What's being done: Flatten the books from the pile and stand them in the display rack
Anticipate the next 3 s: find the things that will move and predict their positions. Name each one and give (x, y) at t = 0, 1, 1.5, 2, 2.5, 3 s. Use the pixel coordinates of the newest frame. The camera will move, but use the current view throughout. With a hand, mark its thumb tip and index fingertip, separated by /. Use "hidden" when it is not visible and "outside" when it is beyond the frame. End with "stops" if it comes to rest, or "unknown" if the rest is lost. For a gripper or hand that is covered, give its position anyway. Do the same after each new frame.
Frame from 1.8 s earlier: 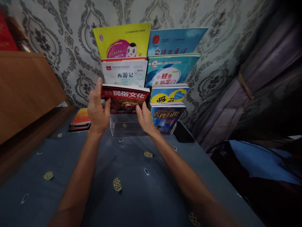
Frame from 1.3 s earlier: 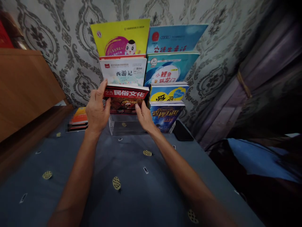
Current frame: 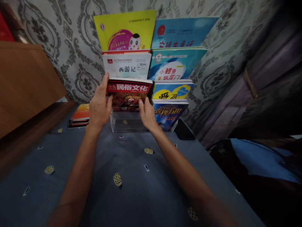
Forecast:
red book with a mask on the cover: (127, 98) (126, 99) (125, 102) stops
left hand: (115, 96)/(109, 72) (116, 95)/(109, 74) (112, 101)/(109, 80) (112, 101)/(109, 87) stops
right hand: (140, 99)/(137, 100) (139, 105)/(138, 97) (137, 108)/(136, 101) stops

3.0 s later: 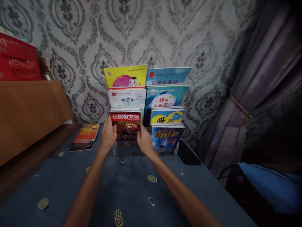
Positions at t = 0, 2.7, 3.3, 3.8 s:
left hand: (115, 125)/(112, 114) (152, 199)/(155, 200) (95, 139)/(93, 134) (90, 141)/(92, 137)
right hand: (139, 132)/(137, 121) (129, 196)/(124, 191) (131, 198)/(123, 188) (132, 199)/(123, 191)

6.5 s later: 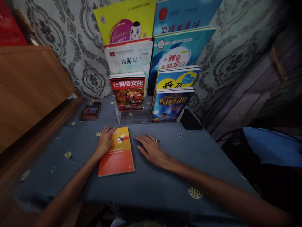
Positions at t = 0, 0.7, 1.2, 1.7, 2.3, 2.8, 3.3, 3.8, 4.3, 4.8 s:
orange and yellow book: (117, 150) (140, 146) (140, 145) (140, 145) (141, 146) (143, 145) (141, 146) (139, 147) (138, 164) (139, 201)
left hand: (110, 133)/(115, 128) (127, 130)/(132, 124) (135, 136)/(140, 130) (135, 135)/(137, 129) (139, 139)/(143, 133) (147, 160)/(155, 156) (147, 168)/(156, 162) (130, 148)/(132, 137) (127, 165)/(131, 152) (120, 214)/(129, 179)
right hand: (139, 146)/(134, 139) (149, 136)/(145, 129) (139, 139)/(134, 127) (143, 137)/(143, 125) (147, 135)/(143, 128) (148, 134)/(142, 127) (146, 139)/(142, 132) (148, 152)/(142, 140) (150, 174)/(143, 156) outside/(147, 192)

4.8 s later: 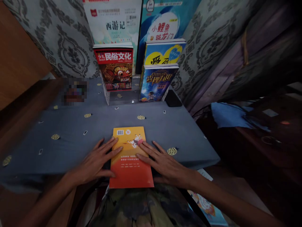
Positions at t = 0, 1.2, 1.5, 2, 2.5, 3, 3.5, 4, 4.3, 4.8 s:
orange and yellow book: (130, 156) (126, 113) (127, 120) (128, 122) (129, 123) (118, 127) (117, 126) (119, 122) (121, 121) (122, 121)
left hand: (115, 174)/(121, 148) (110, 103)/(117, 108) (117, 111)/(116, 111) (119, 113)/(118, 113) (117, 114)/(117, 110) (120, 112)/(122, 108) (138, 122)/(135, 115) (135, 122)/(134, 118) (136, 120)/(134, 118) (136, 119)/(134, 118)
right hand: (149, 178)/(137, 154) (136, 108)/(133, 112) (133, 110)/(134, 109) (134, 113)/(134, 113) (136, 115)/(137, 115) (134, 125)/(135, 129) (142, 112)/(138, 116) (145, 110)/(140, 113) (146, 109)/(141, 109) (149, 108)/(143, 106)

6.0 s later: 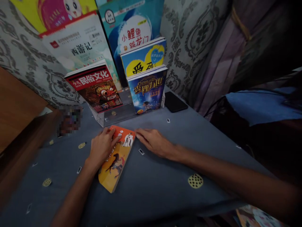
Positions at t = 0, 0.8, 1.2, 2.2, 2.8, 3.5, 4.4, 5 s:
orange and yellow book: (113, 156) (114, 149) (115, 148) (113, 149) (113, 150) (113, 149) (110, 153) (109, 153)
left hand: (118, 136)/(115, 132) (120, 132)/(122, 124) (122, 137)/(127, 129) (122, 176)/(127, 163) (121, 173)/(127, 165) (124, 184)/(130, 174) (96, 186)/(100, 175) (94, 190)/(98, 177)
right hand: (136, 136)/(134, 137) (129, 136)/(123, 128) (129, 136)/(124, 128) (128, 151)/(121, 150) (126, 157)/(124, 163) (137, 182)/(127, 178) (131, 188)/(120, 183) (95, 201)/(89, 174)

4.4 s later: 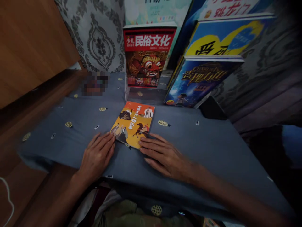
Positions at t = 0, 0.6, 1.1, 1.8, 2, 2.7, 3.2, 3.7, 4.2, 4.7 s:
left hand: (112, 144)/(118, 138) (112, 146)/(116, 138) (113, 146)/(117, 137) (113, 145)/(117, 138) (113, 145)/(117, 138) (113, 145)/(118, 137) (120, 134)/(122, 127) (135, 110)/(137, 107) (146, 118)/(152, 115) (142, 136)/(152, 134)
right hand: (145, 159)/(135, 151) (112, 154)/(108, 133) (116, 138)/(113, 125) (121, 119)/(120, 110) (123, 115)/(121, 108) (133, 113)/(134, 106) (145, 118)/(145, 109) (153, 110)/(148, 105) (152, 112)/(147, 106) (149, 117)/(146, 107)

